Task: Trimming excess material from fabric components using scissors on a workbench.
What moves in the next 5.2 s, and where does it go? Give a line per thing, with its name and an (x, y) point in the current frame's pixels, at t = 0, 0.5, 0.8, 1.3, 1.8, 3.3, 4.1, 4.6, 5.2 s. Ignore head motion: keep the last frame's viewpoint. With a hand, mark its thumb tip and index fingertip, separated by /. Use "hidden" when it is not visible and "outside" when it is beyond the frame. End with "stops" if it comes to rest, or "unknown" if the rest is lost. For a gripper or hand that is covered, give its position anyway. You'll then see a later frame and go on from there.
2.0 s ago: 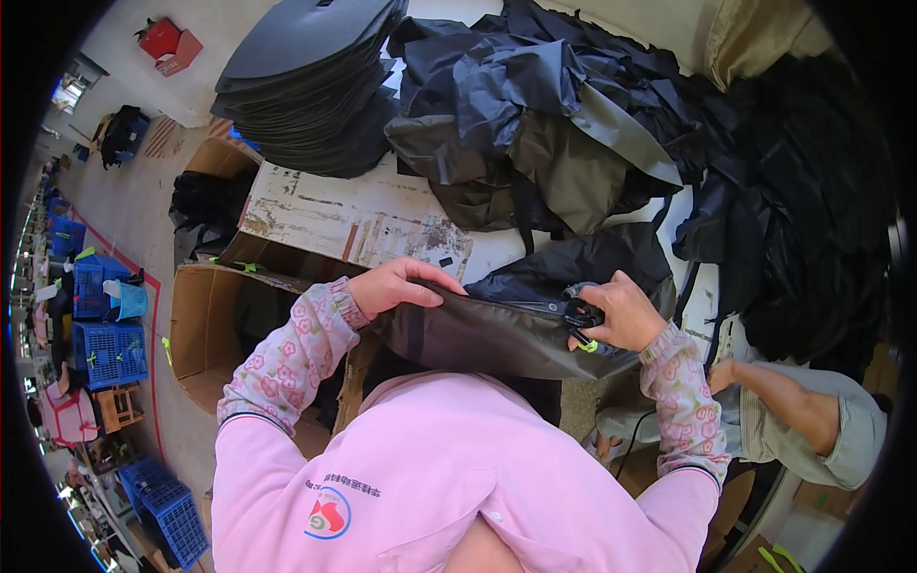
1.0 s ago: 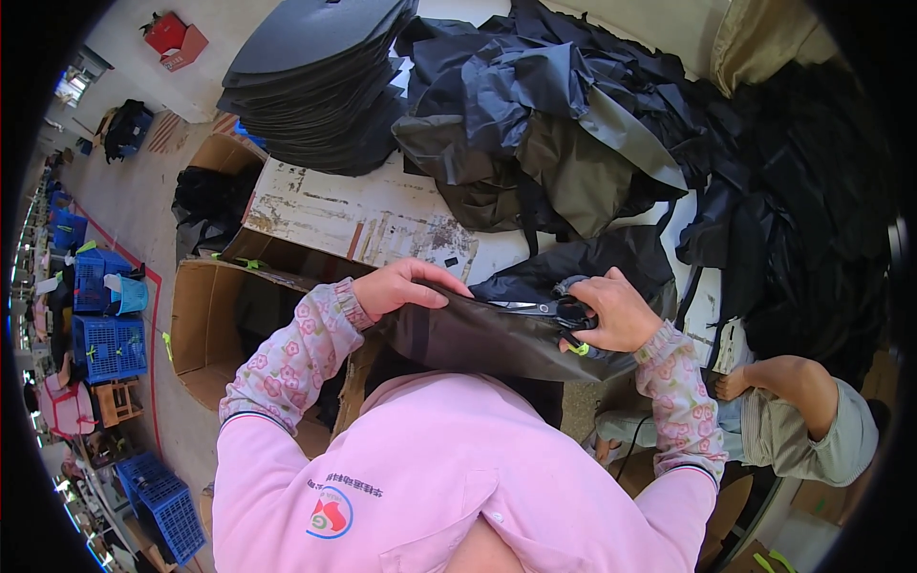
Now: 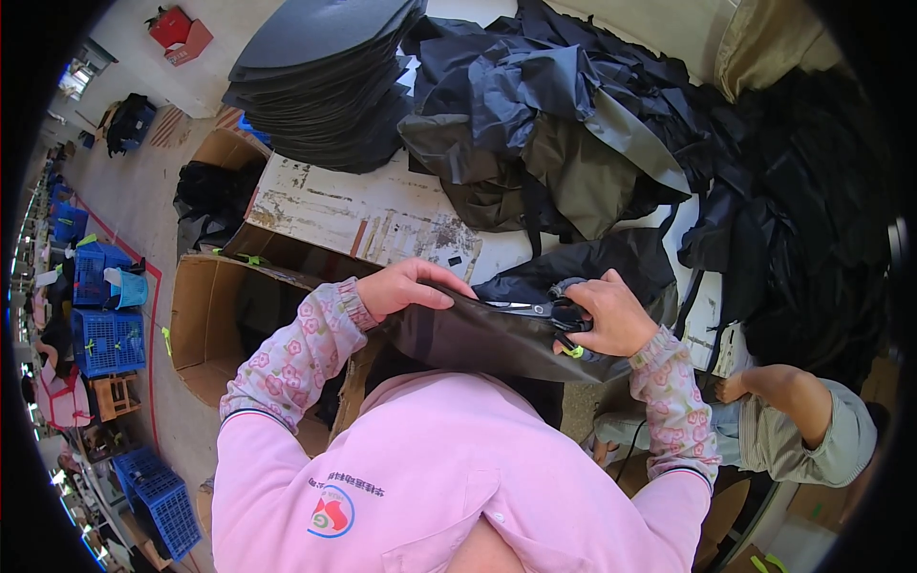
black-handled scissors with neon tie: (546, 311) (545, 311) (538, 309) (537, 311) (532, 308) (518, 309) (577, 302) (616, 329) (601, 317)
olive-gray fabric cover with black strip: (524, 318) (524, 319) (522, 319) (521, 320) (521, 319) (524, 317) (533, 315) (543, 312) (531, 314)
left hand: (449, 306)/(472, 298) (450, 307)/(472, 298) (451, 308)/(473, 299) (452, 309)/(474, 298) (452, 309)/(471, 296) (461, 323)/(478, 303) (468, 321)/(490, 309) (469, 263)/(473, 273) (451, 272)/(446, 275)
right hand: (563, 346)/(578, 309) (566, 343)/(581, 312) (556, 341)/(575, 311) (555, 341)/(575, 314) (550, 340)/(573, 314) (536, 345)/(561, 315) (576, 342)/(599, 318) (614, 351)/(625, 334) (601, 343)/(609, 323)

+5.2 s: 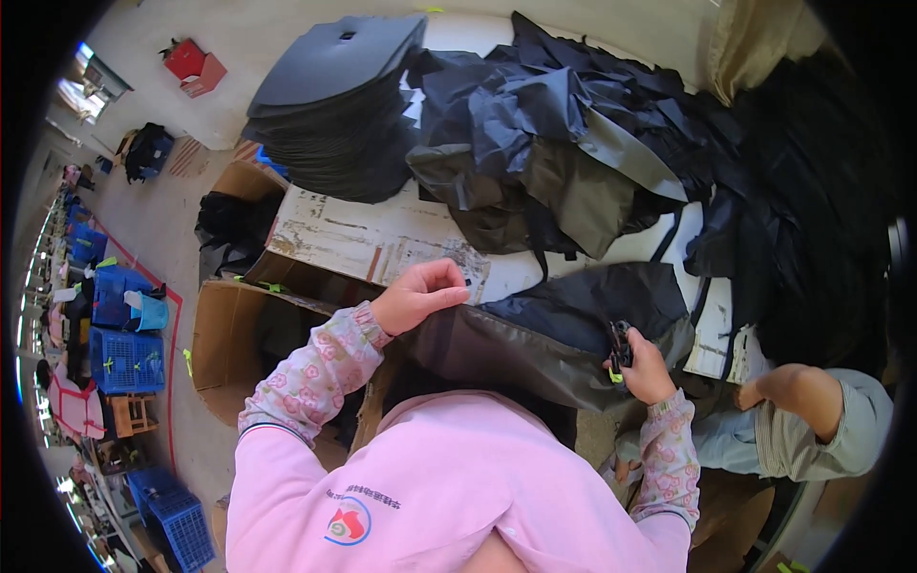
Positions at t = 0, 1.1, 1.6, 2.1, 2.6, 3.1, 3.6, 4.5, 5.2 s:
black-handled scissors with neon tie: (618, 342) (707, 321) (668, 290) (639, 344) (642, 341) (629, 348) (633, 358) (630, 360) (644, 354)
olive-gray fabric cover with black strip: (547, 338) (547, 343) (551, 248) (563, 258) (549, 252) (545, 260) (543, 260) (544, 262) (533, 257)
left hand: (473, 298)/(468, 301) (513, 243)/(499, 246) (489, 210)/(483, 201) (494, 307)/(492, 295) (589, 334)/(600, 321) (578, 337)/(581, 330) (580, 338)/(590, 320) (581, 342)/(596, 321) (585, 346)/(602, 324)
right hand: (618, 367)/(625, 347) (693, 334)/(700, 312) (646, 302)/(665, 292) (626, 350)/(639, 337) (618, 352)/(634, 343) (616, 377)/(647, 357) (631, 392)/(663, 367) (630, 392)/(662, 369) (620, 377)/(650, 363)

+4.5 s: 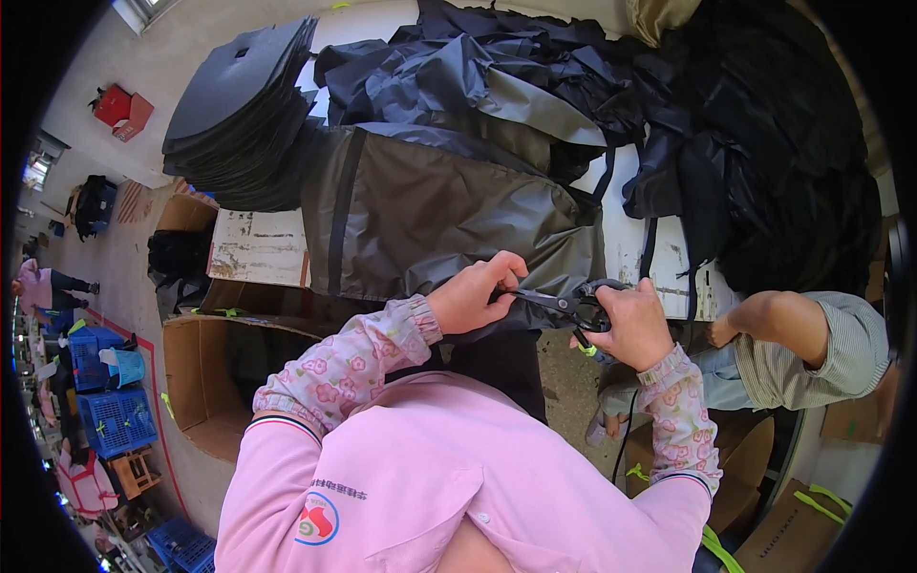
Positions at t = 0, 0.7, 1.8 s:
black-handled scissors with neon tie: (569, 307) (582, 298) (574, 265)
olive-gray fabric cover with black strip: (450, 226) (438, 224) (322, 274)
left hand: (510, 299)/(519, 274) (515, 302)/(527, 276) (182, 276)/(183, 257)
right hand: (577, 341)/(606, 310) (562, 327)/(591, 306) (551, 288)/(573, 275)

